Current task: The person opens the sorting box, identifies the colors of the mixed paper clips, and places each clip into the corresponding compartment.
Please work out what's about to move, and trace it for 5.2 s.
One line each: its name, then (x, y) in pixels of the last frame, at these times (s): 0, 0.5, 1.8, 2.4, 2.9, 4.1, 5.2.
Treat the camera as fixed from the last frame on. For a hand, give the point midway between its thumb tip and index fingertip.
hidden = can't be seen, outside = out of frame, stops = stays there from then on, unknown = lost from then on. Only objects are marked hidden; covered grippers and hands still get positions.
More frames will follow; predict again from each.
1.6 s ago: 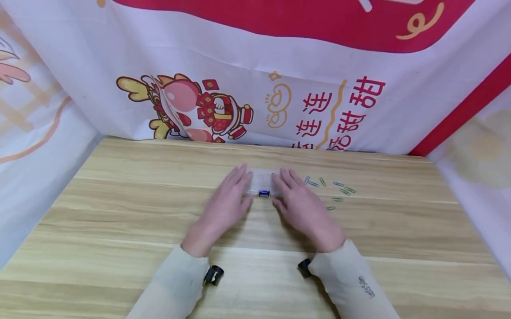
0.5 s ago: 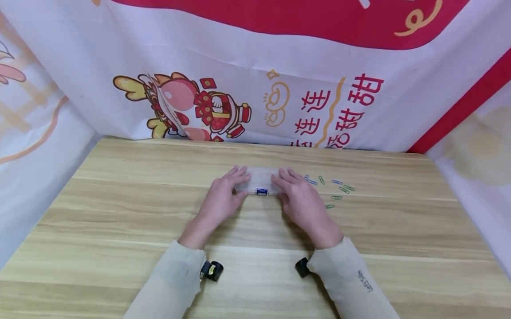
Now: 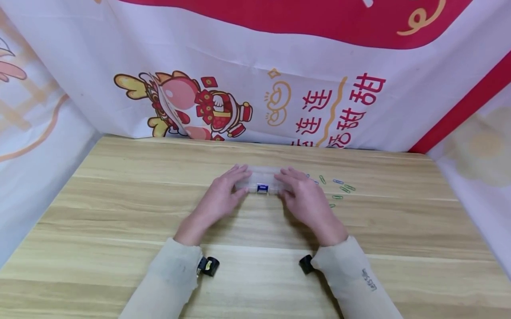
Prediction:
right hand: (272, 184) (269, 183) (268, 185) (269, 200) (270, 186) (273, 185) (275, 187)

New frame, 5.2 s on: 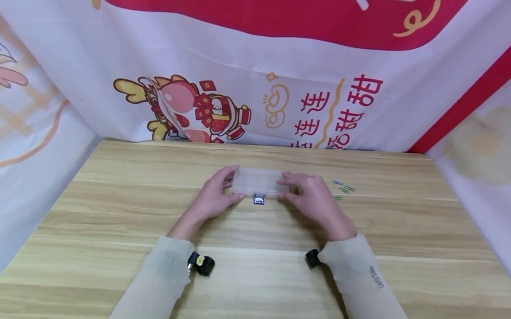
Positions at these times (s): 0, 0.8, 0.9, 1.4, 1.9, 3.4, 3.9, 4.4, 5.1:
right hand: (274, 189) (282, 160) (281, 162) (288, 164) (336, 174) (332, 196) (333, 198) (334, 198) (339, 188)

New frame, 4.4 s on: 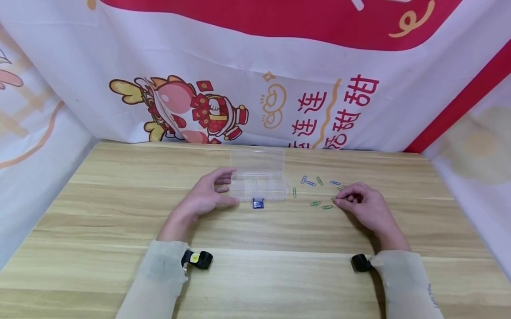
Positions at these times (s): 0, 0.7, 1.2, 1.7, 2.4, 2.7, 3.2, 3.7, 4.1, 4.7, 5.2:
green paper clip: (334, 200) (339, 190) (342, 180) (327, 177) (298, 179) (291, 182) (286, 184) (284, 187) (280, 188) (276, 193) (276, 193)
right hand: (332, 197) (336, 187) (339, 177) (326, 175) (297, 178) (290, 181) (287, 184) (284, 186) (280, 188) stops

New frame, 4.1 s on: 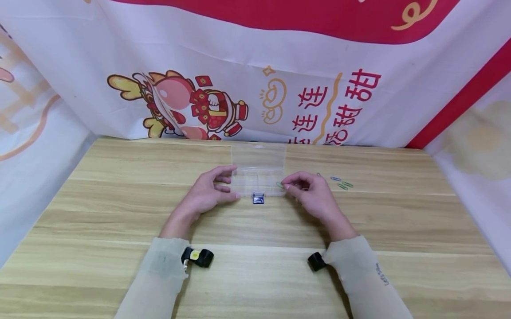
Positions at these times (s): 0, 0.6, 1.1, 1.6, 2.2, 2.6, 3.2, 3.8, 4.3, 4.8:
right hand: (280, 185) (280, 186) (280, 186) (309, 180) (328, 187) (322, 197) (323, 197) (323, 198) (324, 198) (322, 194)

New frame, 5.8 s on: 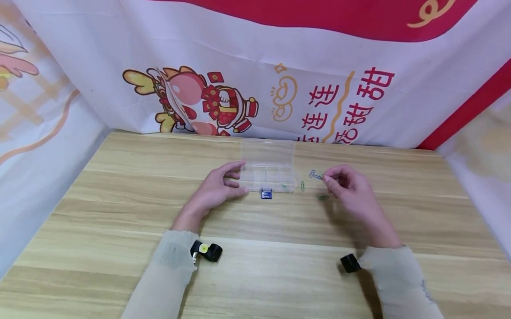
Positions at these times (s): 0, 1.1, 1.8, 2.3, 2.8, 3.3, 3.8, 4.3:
green paper clip: (322, 176) (287, 179) (286, 184) stops
right hand: (320, 175) (287, 178) (287, 179) (311, 178) (324, 185) (319, 193) stops

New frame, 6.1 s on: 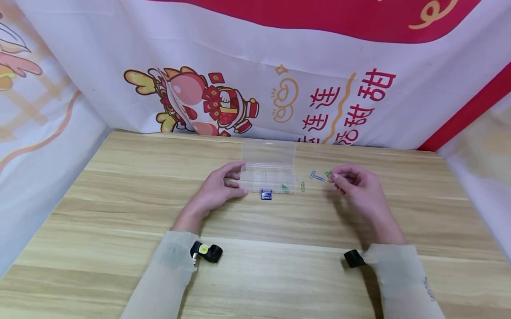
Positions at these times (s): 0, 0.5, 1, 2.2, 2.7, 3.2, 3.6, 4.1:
green paper clip: (331, 173) (311, 177) (297, 180) (288, 185) stops
right hand: (328, 173) (310, 176) (296, 179) (292, 181) (311, 182) (303, 187) stops

